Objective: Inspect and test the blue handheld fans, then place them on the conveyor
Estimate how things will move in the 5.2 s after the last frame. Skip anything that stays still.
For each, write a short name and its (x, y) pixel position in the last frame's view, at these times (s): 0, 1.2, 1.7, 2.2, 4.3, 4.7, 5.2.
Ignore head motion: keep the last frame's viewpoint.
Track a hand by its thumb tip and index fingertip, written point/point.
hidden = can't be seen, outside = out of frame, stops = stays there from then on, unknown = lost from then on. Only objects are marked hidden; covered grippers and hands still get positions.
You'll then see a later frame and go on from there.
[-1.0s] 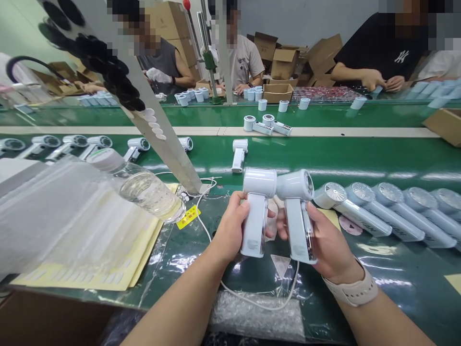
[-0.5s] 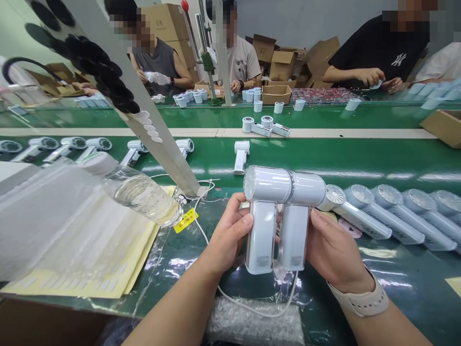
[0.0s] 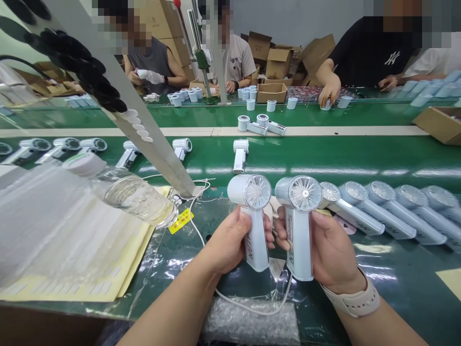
light blue handheld fan: (253, 217) (262, 217) (263, 252) (166, 267) (238, 235) (253, 244) (262, 230)
light blue handheld fan: (299, 221) (296, 219) (314, 248) hidden hidden hidden hidden
white wiping cloth: (272, 211) (272, 211) (272, 211) (272, 211) hidden hidden (290, 251)
left hand: (250, 212)/(265, 222) (261, 218)/(263, 206) (268, 245)/(283, 232) (220, 238)/(222, 207) (252, 255)/(271, 227) (277, 243)/(266, 228) (284, 234)/(273, 226)
right hand: (308, 207)/(289, 216) (301, 205)/(289, 200) (282, 259)/(293, 218) unknown

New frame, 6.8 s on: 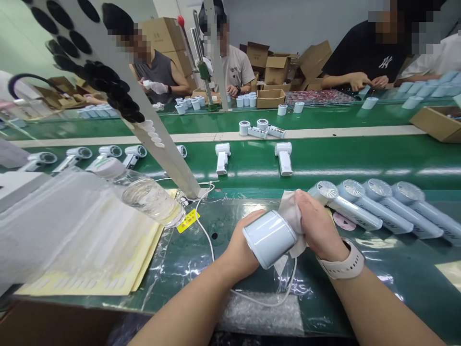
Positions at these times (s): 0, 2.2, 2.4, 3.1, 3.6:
light blue handheld fan: (284, 157) (284, 157) (277, 161) (190, 213) (207, 199)
light blue handheld fan: (223, 157) (223, 157) (223, 157) (240, 204) (222, 196)
white wiping cloth: (291, 219) (223, 207) (219, 209) stops
left hand: (274, 220)/(272, 228) (256, 212)/(255, 204) (254, 213)/(255, 205) (224, 189)/(242, 192) (197, 187)/(231, 190)
right hand: (293, 190)/(286, 204) (295, 163)/(296, 159) unknown

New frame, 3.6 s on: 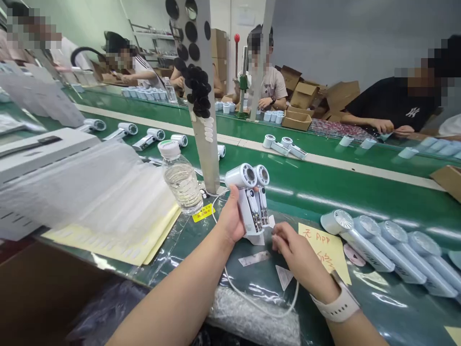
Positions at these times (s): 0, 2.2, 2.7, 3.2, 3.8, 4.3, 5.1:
light blue handheld fan: (261, 193) (292, 208) (292, 209) (294, 212) (310, 229) (316, 234) (321, 269)
light blue handheld fan: (246, 197) (261, 217) (257, 214) (260, 217) (277, 235) (280, 239) (285, 261)
white wiping cloth: (233, 208) (233, 208) hidden hidden (312, 227) (313, 223) (313, 241)
left hand: (232, 182)/(256, 193) (249, 196)/(270, 219) (243, 194)/(268, 218) (244, 195)/(270, 222) (267, 210)/(284, 244) (273, 213)/(287, 248) (292, 231)/(298, 267)
right hand: (273, 238)/(269, 239) (287, 215)/(280, 217) (277, 218)/(271, 221) (274, 218)/(268, 220) (309, 215)/(295, 197) (317, 203)/(292, 207) (307, 254)/(287, 225)

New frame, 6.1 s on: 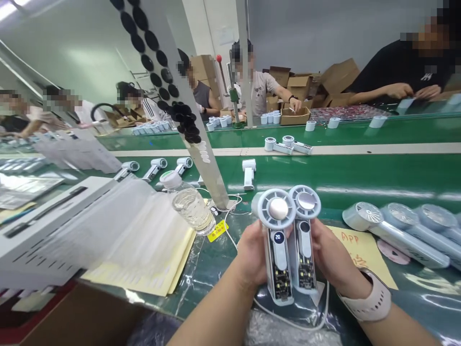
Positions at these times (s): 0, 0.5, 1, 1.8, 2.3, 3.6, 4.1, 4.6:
light blue handheld fan: (304, 235) (326, 217) (315, 220) (320, 224) (318, 221) (331, 231) (323, 225) (333, 228)
light blue handheld fan: (277, 241) (267, 205) (278, 212) (275, 216) (282, 216) (281, 226) (283, 223) (291, 222)
white wiping cloth: (308, 244) (278, 248) stops
left hand: (264, 222)/(292, 238) (277, 214)/(277, 203) (297, 229)/(286, 213) (290, 225)/(284, 213) (297, 227)/(292, 218) (294, 231)/(292, 224) (281, 213)/(292, 221) (290, 217)/(296, 216)
right hand: (306, 217)/(290, 225) (309, 236)/(307, 216) (307, 234)/(302, 224) (314, 231)/(308, 232) (311, 230)/(306, 228) (332, 215)/(320, 223) (330, 214)/(322, 207) (338, 215)/(324, 216)

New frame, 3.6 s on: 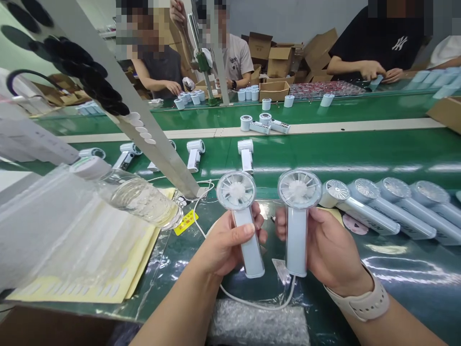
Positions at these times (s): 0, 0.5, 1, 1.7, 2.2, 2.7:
light blue handheld fan: (297, 218) (290, 213) (299, 217) (301, 214) (311, 230) hidden
light blue handheld fan: (243, 220) (246, 215) (257, 212) (262, 215) (264, 241) (207, 229)
left hand: (255, 226)/(258, 214) (243, 205)/(257, 211) (256, 207)/(263, 205) (262, 213)/(263, 203) (276, 245)/(273, 219) (229, 249)/(235, 229)
right hand: (300, 200)/(287, 211) (298, 200)/(291, 193) (304, 202)/(290, 203) (304, 198)/(292, 191) (283, 244)/(292, 199) unknown

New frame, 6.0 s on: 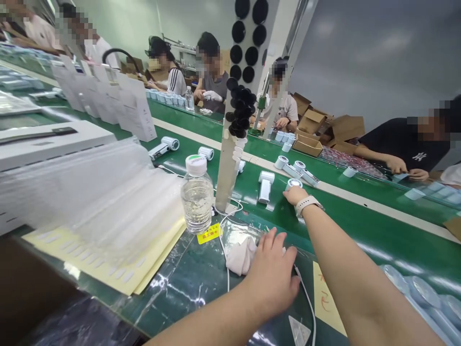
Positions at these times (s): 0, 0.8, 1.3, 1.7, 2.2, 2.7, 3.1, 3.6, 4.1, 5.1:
light blue handheld fan: (293, 188) (286, 196) (308, 249) (287, 227) (313, 257) (338, 301) (333, 294) (328, 278) (318, 271) (333, 289)
light blue handheld fan: (265, 185) (272, 195) (282, 212) (308, 255) hidden (436, 329) (421, 314) (414, 305) (386, 297) (440, 316)
white wiping cloth: (240, 255) (240, 255) (240, 255) (266, 248) (302, 240) (329, 263) (314, 250) (332, 241) (307, 259) (310, 246)
left hand: (298, 281)/(294, 254) (288, 246)/(288, 234) unknown
right hand: (278, 192)/(281, 188) (272, 203)/(276, 204) (299, 259)/(290, 254) (259, 264)/(257, 259) (318, 246)/(308, 245) (353, 274)/(326, 230) (336, 256)/(316, 243) (354, 232)/(335, 241) (328, 238)/(312, 249) (338, 238)/(323, 250)

